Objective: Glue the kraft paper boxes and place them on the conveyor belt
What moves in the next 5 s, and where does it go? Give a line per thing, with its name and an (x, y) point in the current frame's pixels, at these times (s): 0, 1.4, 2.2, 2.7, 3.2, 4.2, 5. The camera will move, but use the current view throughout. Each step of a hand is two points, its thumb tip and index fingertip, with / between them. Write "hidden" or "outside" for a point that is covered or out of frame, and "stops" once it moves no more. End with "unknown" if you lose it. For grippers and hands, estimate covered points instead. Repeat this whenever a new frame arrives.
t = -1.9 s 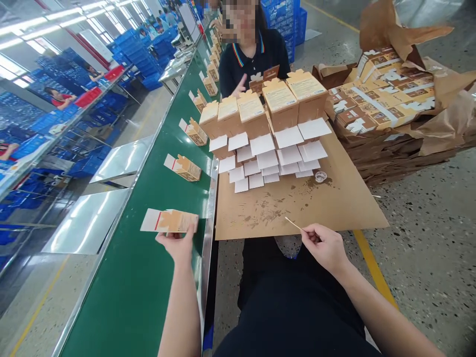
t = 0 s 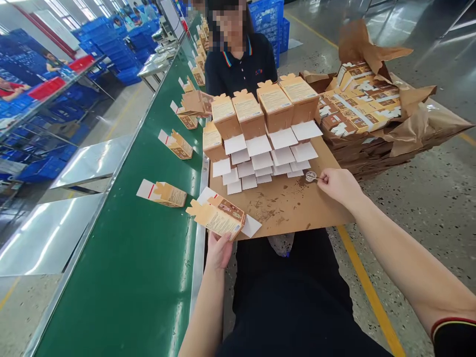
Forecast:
wooden glue swab: (315, 178) (280, 220) (264, 214) (254, 222) (281, 221) (260, 228) (298, 216)
kraft paper box: (221, 215) (242, 215) (159, 232) (132, 205) stops
kraft paper box: (225, 116) (225, 116) (225, 116) (225, 116) (157, 160) (222, 210) (234, 214)
left hand: (228, 231)/(219, 213) (254, 229)/(236, 217) (182, 235)/(156, 237) (202, 152)/(174, 120) (170, 180)/(154, 169) (238, 219)/(219, 211) (249, 225)/(227, 217)
right hand: (321, 181)/(322, 185) (288, 225)/(288, 232) (272, 216)/(275, 223) (261, 223)/(266, 231) (288, 223)/(291, 231) (267, 231)/(271, 240) (306, 222)/(308, 229)

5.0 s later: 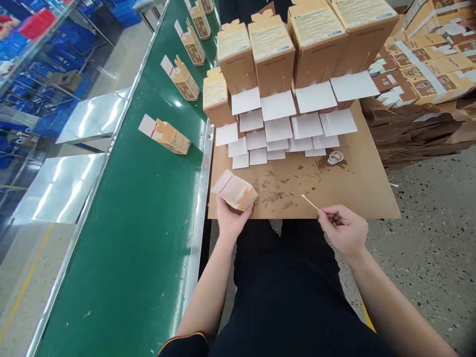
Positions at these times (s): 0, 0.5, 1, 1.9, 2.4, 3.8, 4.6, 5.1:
wooden glue swab: (310, 202) (321, 195) (323, 190) (341, 159) (262, 209) (300, 195) (349, 178) (341, 161)
kraft paper box: (237, 191) (152, 206) (148, 167) stops
kraft paper box: (217, 98) (217, 98) (216, 99) (221, 183) (228, 181) (153, 193) (140, 167) (140, 167)
kraft paper box: hidden hidden hidden (226, 114) (226, 114) (226, 114) (201, 105) (231, 185)
left hand: (252, 204)/(229, 193) (172, 213)/(134, 220) (206, 86)/(207, 97) (228, 191)/(216, 180) (237, 190)/(221, 183) (179, 194)/(155, 199) (193, 108)/(199, 109) (239, 197)/(230, 184)
right hand: (319, 210)/(319, 218) (331, 203)/(329, 209) (331, 198)/(329, 203) (350, 166)/(352, 169) (270, 212)/(273, 221) (308, 201)/(308, 209) (356, 187)/(355, 192) (345, 167)/(348, 170)

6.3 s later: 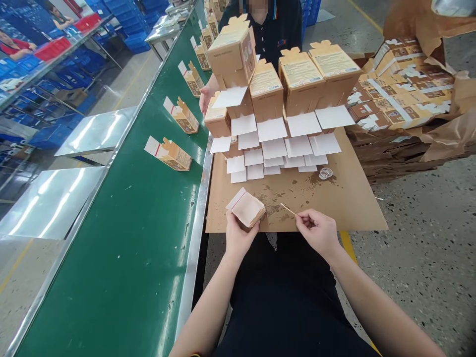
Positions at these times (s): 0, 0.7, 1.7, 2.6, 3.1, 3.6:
wooden glue swab: (289, 210) (300, 203) (332, 199) (332, 177) (266, 222) (278, 210)
kraft paper box: (247, 208) (159, 212) (177, 108) stops
kraft paper box: (218, 117) (218, 117) (216, 115) (227, 199) (226, 197) (237, 202)
left hand: (258, 222)/(240, 210) (182, 214)/(153, 218) (202, 108)/(200, 120) (238, 210)/(226, 198) (241, 208)/(227, 197) (251, 217)/(233, 202)
right hand: (296, 216)/(298, 225) (305, 209)/(307, 215) (339, 209)/(339, 212) (335, 178)/(341, 184) (277, 226)/(277, 233) (286, 215)/(286, 222)

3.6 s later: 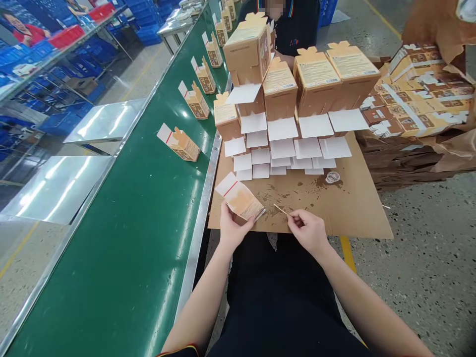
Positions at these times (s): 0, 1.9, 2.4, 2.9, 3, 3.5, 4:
wooden glue swab: (281, 210) (356, 203) (341, 181) (340, 178) (329, 181) (260, 216) (279, 206)
kraft paper box: (241, 199) (190, 101) stops
kraft paper box: (227, 118) (223, 119) (209, 194) (216, 196) (219, 195) (223, 193) (237, 201)
left hand: (254, 216)/(236, 200) (223, 114)/(220, 121) (215, 204)/(209, 190) (227, 205)/(216, 195) (229, 205)/(218, 195) (234, 203)/(222, 195) (250, 216)/(232, 204)
right hand: (288, 216)/(288, 223) (361, 214)/(361, 217) (346, 188)/(347, 192) (343, 185)/(345, 190) (331, 192)/(330, 196) (268, 219)/(269, 226) (285, 212)/(286, 218)

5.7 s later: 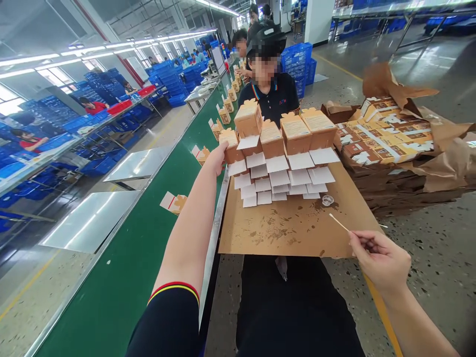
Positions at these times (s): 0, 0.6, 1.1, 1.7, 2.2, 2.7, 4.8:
wooden glue swab: (340, 224) (335, 204) (307, 218) (273, 237) (289, 233) (297, 226) (339, 204)
kraft paper box: hidden (230, 221) (238, 217) (239, 218) (250, 228) (170, 236) (209, 163)
kraft paper box: (248, 119) (248, 119) (248, 119) (248, 119) (248, 119) (248, 119) (223, 224)
right hand: (348, 234)/(349, 237) (341, 210)/(343, 212) (315, 225)/(316, 230) (282, 243)/(283, 250) (296, 237)/(297, 245) (304, 231)/(306, 239) (343, 205)/(350, 212)

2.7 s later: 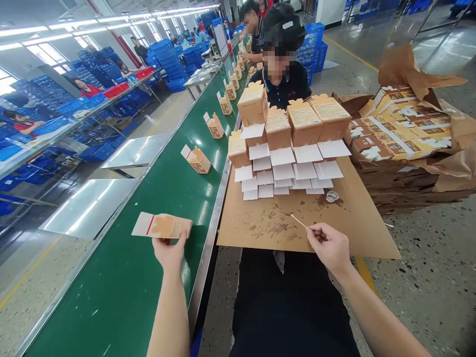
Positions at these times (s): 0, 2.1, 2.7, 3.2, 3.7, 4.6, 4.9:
wooden glue swab: (299, 221) (344, 200) (263, 242) (281, 230) (297, 228) (330, 219) (336, 221)
kraft paper box: (168, 226) (208, 151) stops
kraft paper box: (253, 105) (222, 216) (233, 212) (243, 223) (225, 217) (177, 201) (177, 201)
kraft paper box: (238, 150) (238, 150) (238, 150) (238, 150) (238, 150) (229, 149) (226, 149)
left hand: (186, 228)/(166, 229) (227, 225)/(225, 213) (244, 222)/(230, 213) (255, 235)/(233, 223) unknown
right hand: (306, 227)/(307, 235) (347, 201)/(355, 209) (271, 245)/(274, 253) (289, 236)/(288, 243) (305, 234)/(305, 242) (338, 227)/(336, 234) (344, 229)/(343, 235)

